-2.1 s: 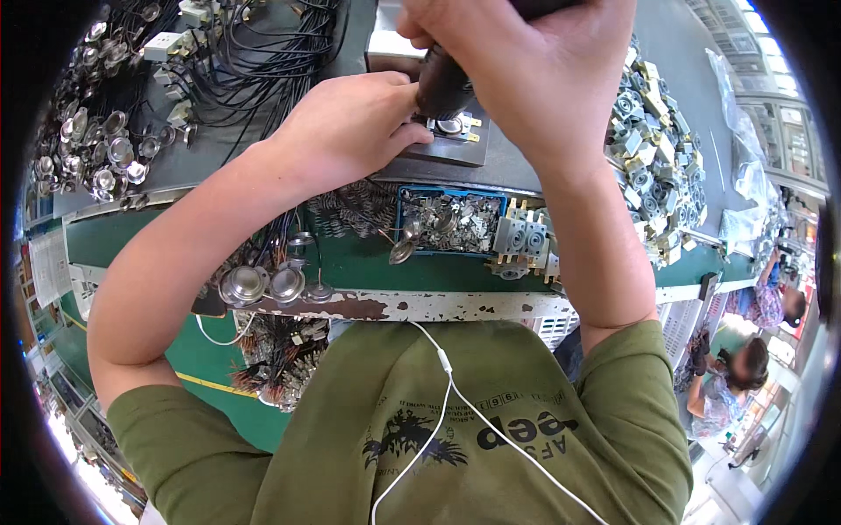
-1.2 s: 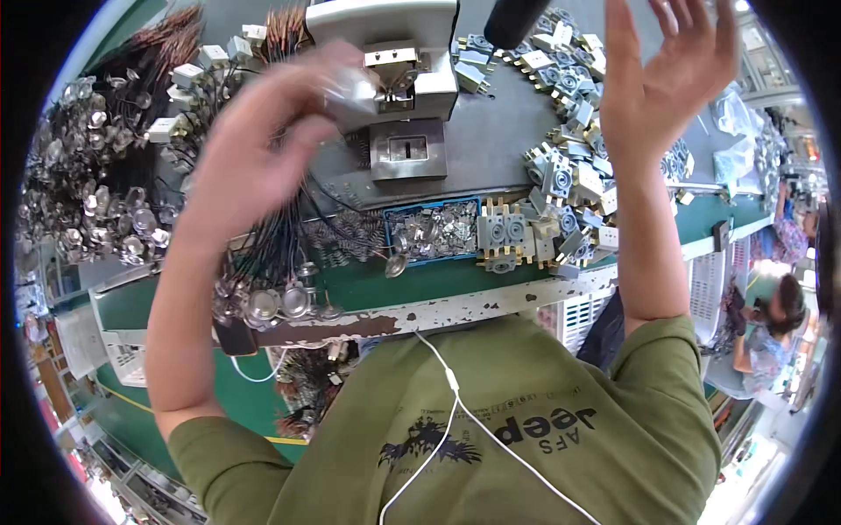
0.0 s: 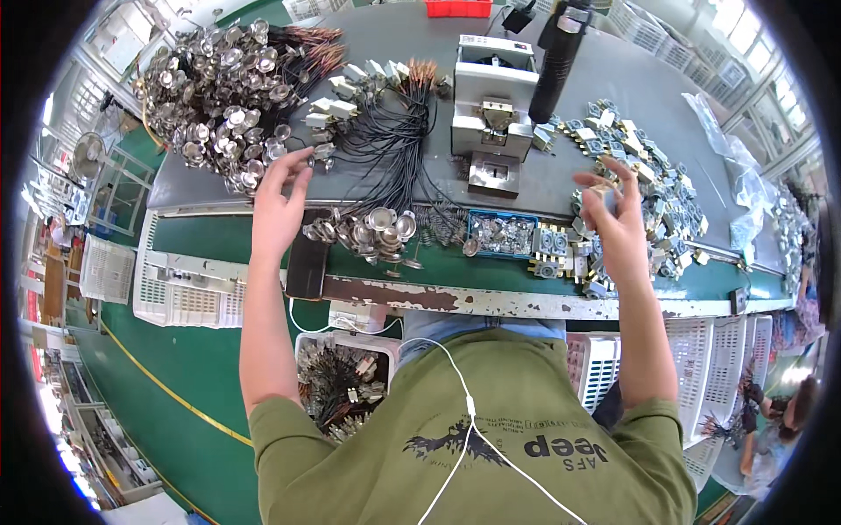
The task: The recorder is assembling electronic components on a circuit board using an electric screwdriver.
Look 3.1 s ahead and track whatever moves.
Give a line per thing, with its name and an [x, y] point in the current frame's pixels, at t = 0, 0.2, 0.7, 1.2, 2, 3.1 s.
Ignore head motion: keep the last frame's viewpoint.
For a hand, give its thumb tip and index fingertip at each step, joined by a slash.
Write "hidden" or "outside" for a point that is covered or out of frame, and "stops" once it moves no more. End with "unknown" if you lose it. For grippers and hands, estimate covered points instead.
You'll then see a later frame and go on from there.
grey switch block with brass terminals: [603, 201] [559, 202] [553, 182] [512, 196] [491, 167] [495, 167]
left hand: [308, 171]/[308, 152] [331, 174]/[336, 155] [446, 172]/[441, 158] [447, 170]/[438, 164] [422, 133]/[428, 122] [399, 140]/[404, 130]
right hand: [586, 193]/[596, 161] [547, 216]/[537, 173] [547, 201]/[551, 156] [511, 214]/[499, 190] [498, 181]/[491, 159] [496, 182]/[503, 175]

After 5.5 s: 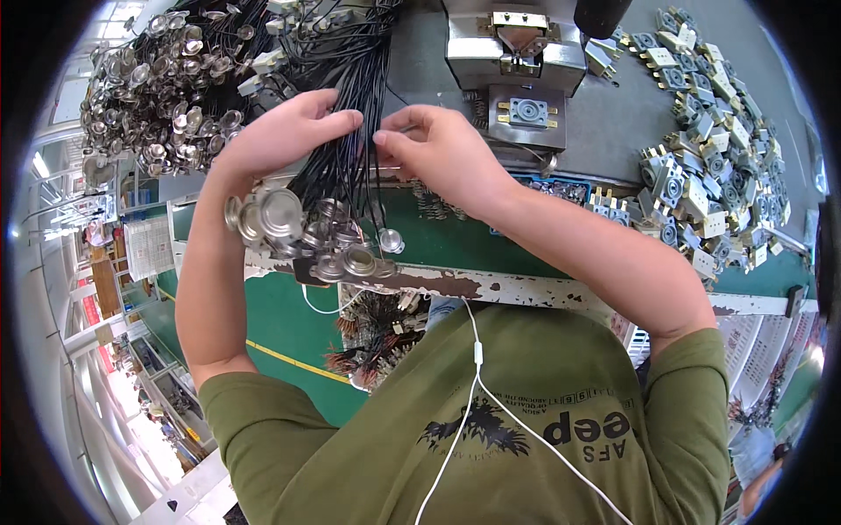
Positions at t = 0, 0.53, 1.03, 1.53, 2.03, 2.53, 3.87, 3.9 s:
bundle of black wires with metal discs: [344, 144] [339, 137] [334, 147] [327, 138] [314, 139] [318, 139] [330, 142] [328, 150]
left hand: [359, 119]/[337, 132] [355, 113]/[353, 99] [357, 119]/[361, 119] [341, 108]/[350, 105] [330, 109]/[343, 107] [334, 110]/[348, 107] [346, 122]/[353, 115] [353, 129]/[361, 121]
right hand: [379, 141]/[381, 139] [390, 128]/[405, 127] [380, 156]/[388, 131] [372, 197]/[371, 190] [379, 219]/[370, 207] [377, 207]/[369, 182] [427, 193]/[443, 183] [435, 188]/[453, 178]

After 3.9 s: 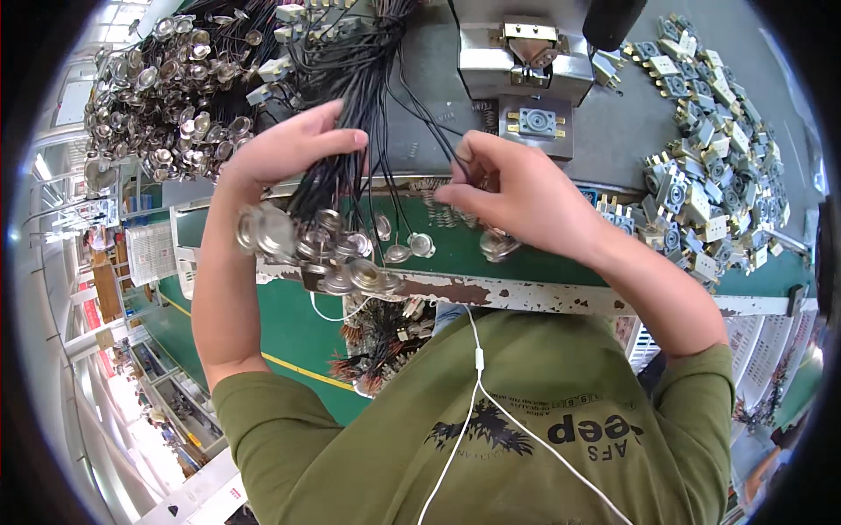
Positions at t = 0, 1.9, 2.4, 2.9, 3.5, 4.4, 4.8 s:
bundle of black wires with metal discs: [339, 157] [386, 199] stops
single black wire with metal disc: hidden hidden hidden [485, 220] [548, 198] [552, 206] [559, 199]
left hand: [367, 138]/[372, 130] [474, 161]/[469, 143] [409, 169]/[412, 159] [409, 161]/[415, 150] [478, 181]/[490, 165] [439, 122]/[432, 112] [456, 116]/[447, 100]

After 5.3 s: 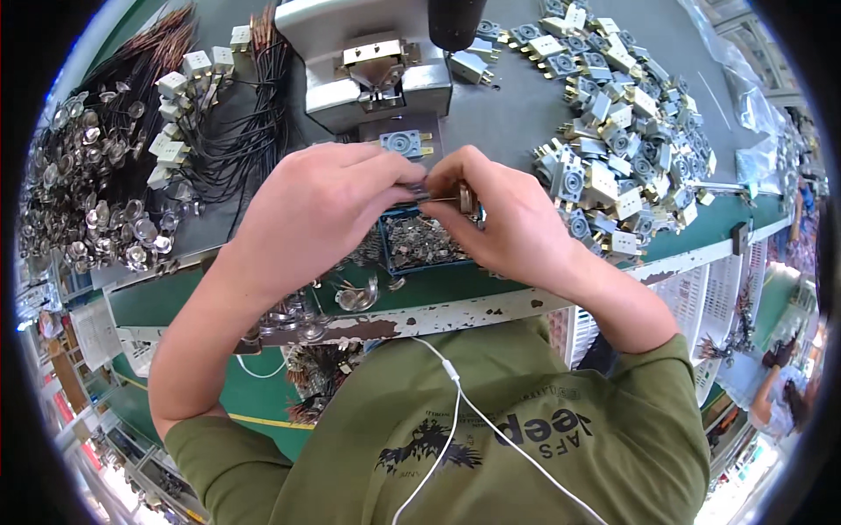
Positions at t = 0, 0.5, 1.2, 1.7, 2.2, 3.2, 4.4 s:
single black wire with metal disc: [467, 198] [464, 196] [458, 228] [474, 207] [441, 169] [397, 181] [412, 185]
left hand: [400, 203]/[405, 183] [395, 190]/[403, 176] [390, 150]/[391, 140] [390, 167]/[393, 139] [348, 184]/[354, 171] [350, 206]/[370, 189] [383, 203]/[352, 188]
right hand: [429, 211]/[429, 183] [420, 196]/[426, 178] [431, 249]/[410, 212] [460, 226]/[459, 181] [444, 164]/[413, 150] [429, 169]/[414, 169] [421, 206]/[397, 163]

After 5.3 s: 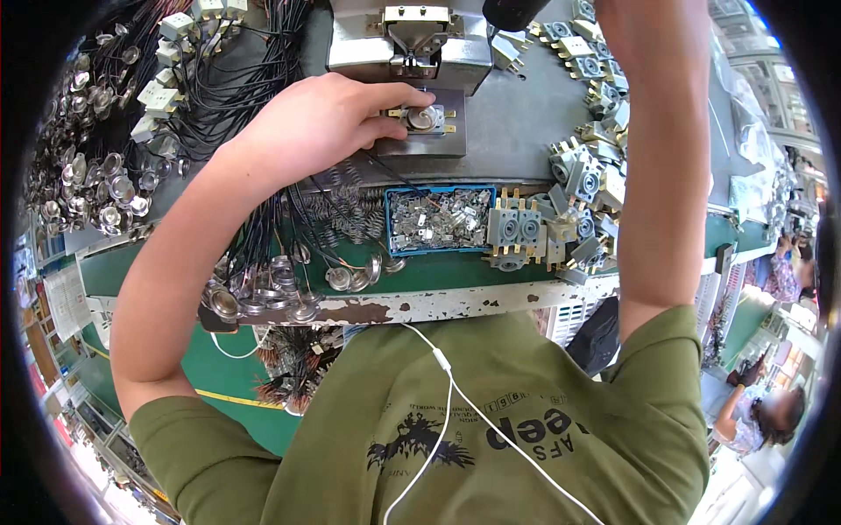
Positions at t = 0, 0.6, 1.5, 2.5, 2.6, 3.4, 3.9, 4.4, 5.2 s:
black electric screwdriver: [515, 12] outside outside [557, 1] [566, 3] [510, 62] [607, 45] outside [487, 10]
left hand: [388, 135]/[413, 104] [393, 142]/[412, 111] [393, 135]/[413, 106] [394, 135]/[408, 108] [395, 134]/[412, 105] [384, 123]/[405, 90] [406, 240]/[401, 239] [419, 241]/[424, 227] [397, 138]/[386, 128]

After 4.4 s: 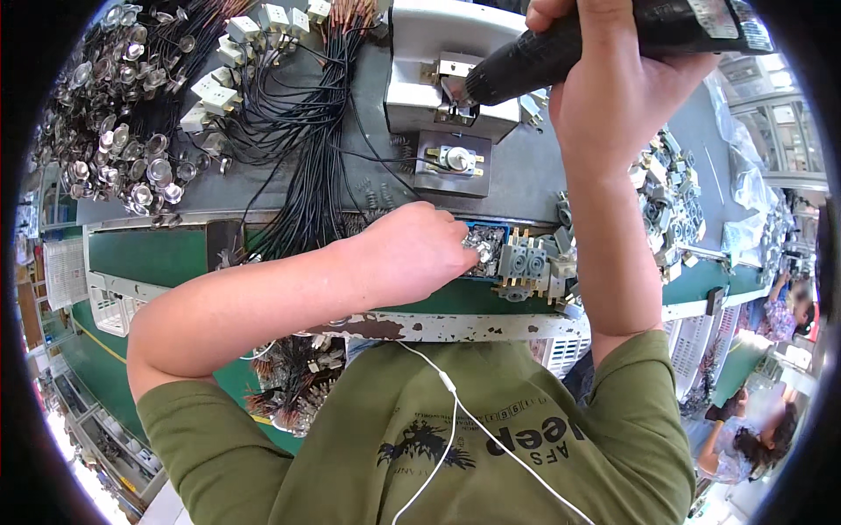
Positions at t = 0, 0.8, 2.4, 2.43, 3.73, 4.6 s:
black electric screwdriver: [565, 50] [539, 86] [540, 63] [539, 63] [455, 105] [555, 95]
left hand: [442, 267]/[449, 255] [439, 173]/[431, 162] [426, 172]/[426, 166] [426, 172]/[425, 166] [428, 169]/[415, 145] [439, 181]/[457, 154]
right hand: outside [596, 1]/outside [466, 16]/outside [466, 12]/outside [402, 14]/outside outside

